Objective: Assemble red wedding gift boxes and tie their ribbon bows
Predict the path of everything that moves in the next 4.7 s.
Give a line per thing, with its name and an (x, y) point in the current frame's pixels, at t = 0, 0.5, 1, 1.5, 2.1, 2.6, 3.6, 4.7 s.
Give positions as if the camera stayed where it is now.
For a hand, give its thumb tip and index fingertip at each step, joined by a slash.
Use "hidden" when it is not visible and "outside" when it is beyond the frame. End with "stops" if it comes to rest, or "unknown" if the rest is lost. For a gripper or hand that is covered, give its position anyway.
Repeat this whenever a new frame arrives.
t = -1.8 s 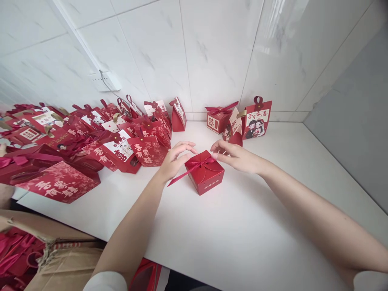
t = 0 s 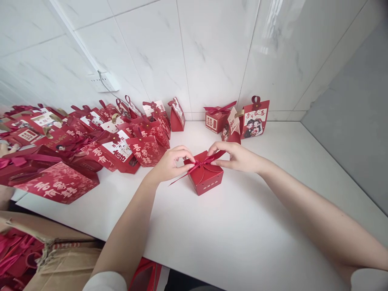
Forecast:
left hand: (194, 165)/(194, 164) (195, 163)/(192, 166) (199, 162)/(192, 168) (195, 162)/(188, 169) (193, 166)/(187, 172) (190, 161)/(188, 169) (200, 166)/(195, 173) (201, 162)/(197, 172)
right hand: (215, 163)/(210, 158) (212, 164)/(211, 163) (211, 160)/(218, 165) (211, 163)/(221, 166) (210, 166)/(219, 168) (219, 146)/(215, 159) (214, 170)/(216, 171) (215, 166)/(224, 170)

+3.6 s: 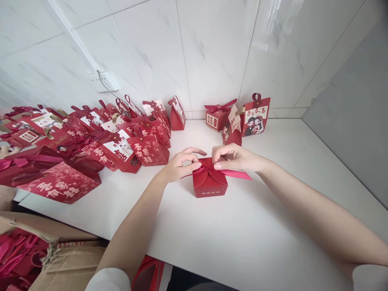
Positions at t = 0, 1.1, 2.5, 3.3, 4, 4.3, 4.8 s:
small red gift box with ribbon bow: (209, 178) (208, 177) (210, 171) (208, 171) (206, 170) (204, 172) (204, 173)
left hand: (202, 164)/(196, 172) (202, 160)/(198, 171) (197, 161)/(195, 168) (196, 159)/(193, 167) (194, 160)/(189, 168) (198, 162)/(196, 156) (206, 165)/(204, 165)
right hand: (216, 168)/(217, 169) (216, 164)/(225, 167) (217, 161)/(229, 162) (214, 158)/(224, 165) (214, 159)/(223, 167) (222, 146)/(220, 152) (223, 159)/(222, 160)

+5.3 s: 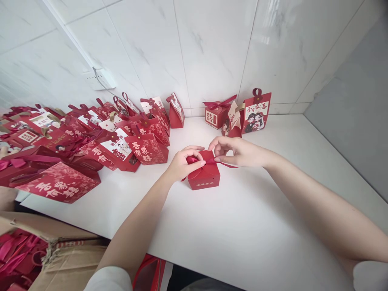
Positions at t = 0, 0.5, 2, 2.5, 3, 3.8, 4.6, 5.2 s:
small red gift box with ribbon bow: (203, 171) (202, 169) (198, 169) (200, 170) (201, 171) (202, 171) (203, 164) (201, 157)
left hand: (206, 163)/(202, 163) (196, 156)/(199, 155) (191, 151)/(190, 156) (200, 161)/(198, 162) (200, 162)/(196, 163) (205, 161)/(201, 162) (182, 145)/(203, 150) (179, 144)/(196, 147)
right hand: (217, 162)/(211, 153) (207, 163)/(204, 163) (208, 195)/(212, 198) (210, 238)/(224, 232) (216, 155)/(225, 160) (212, 190)/(222, 195) (220, 173)/(227, 178) (211, 174)/(206, 146)

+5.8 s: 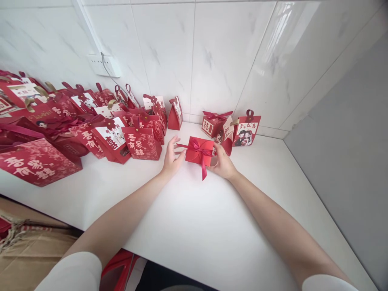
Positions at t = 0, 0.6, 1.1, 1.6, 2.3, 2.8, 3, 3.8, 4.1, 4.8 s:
left hand: (185, 150)/(180, 136) (192, 151)/(185, 160) (190, 151)/(186, 154) (193, 155)/(187, 159) (186, 155)/(181, 162) (195, 166)/(187, 174) (196, 171)/(189, 178) (186, 146)/(195, 164) (198, 160)/(199, 166) (200, 168)/(200, 173)

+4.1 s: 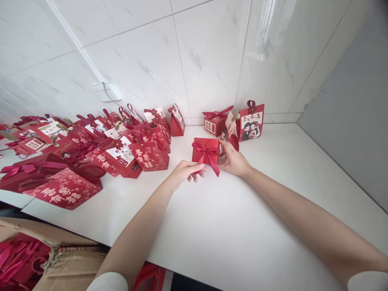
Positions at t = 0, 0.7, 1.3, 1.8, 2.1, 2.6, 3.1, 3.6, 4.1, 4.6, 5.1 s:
small red gift box with ribbon bow: (207, 151) (207, 153) (204, 156) (204, 156) (203, 156) (206, 153) (206, 157) (205, 164) (201, 164) (199, 168) (199, 167)
left hand: (204, 164)/(207, 170) (208, 171)/(210, 176) (199, 155)/(204, 162) (202, 161)/(203, 169) (203, 161)/(204, 173) (207, 166)/(211, 180) (211, 169)/(215, 181) (182, 170)/(181, 177) (198, 160)/(196, 159) (192, 160)/(192, 163) (192, 162)/(194, 163)
right hand: (214, 165)/(217, 140) (214, 167)/(216, 142) (214, 167)/(214, 142) (213, 167)/(213, 143) (213, 167)/(214, 142) (213, 168)/(215, 143) (213, 174)/(210, 150) (215, 179)/(207, 157) (211, 182)/(205, 158) (208, 185)/(201, 159) (207, 185)/(202, 162)

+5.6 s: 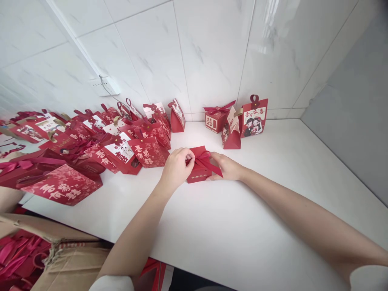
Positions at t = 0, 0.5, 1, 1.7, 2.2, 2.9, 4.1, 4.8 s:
small red gift box with ribbon bow: (199, 164) (199, 164) (203, 154) (202, 162) (200, 160) (192, 164) outside outside
left hand: (191, 159)/(194, 161) (196, 161)/(194, 171) (190, 167)/(183, 174) (195, 181)/(194, 182) (176, 146)/(177, 145) (203, 165)/(173, 140) outside outside
right hand: (208, 182)/(202, 157) (209, 182)/(204, 155) (212, 169)/(212, 143) (213, 179)/(204, 155) (210, 177)/(206, 150) (200, 176)/(203, 148) (210, 183)/(203, 170) (209, 184)/(203, 172)

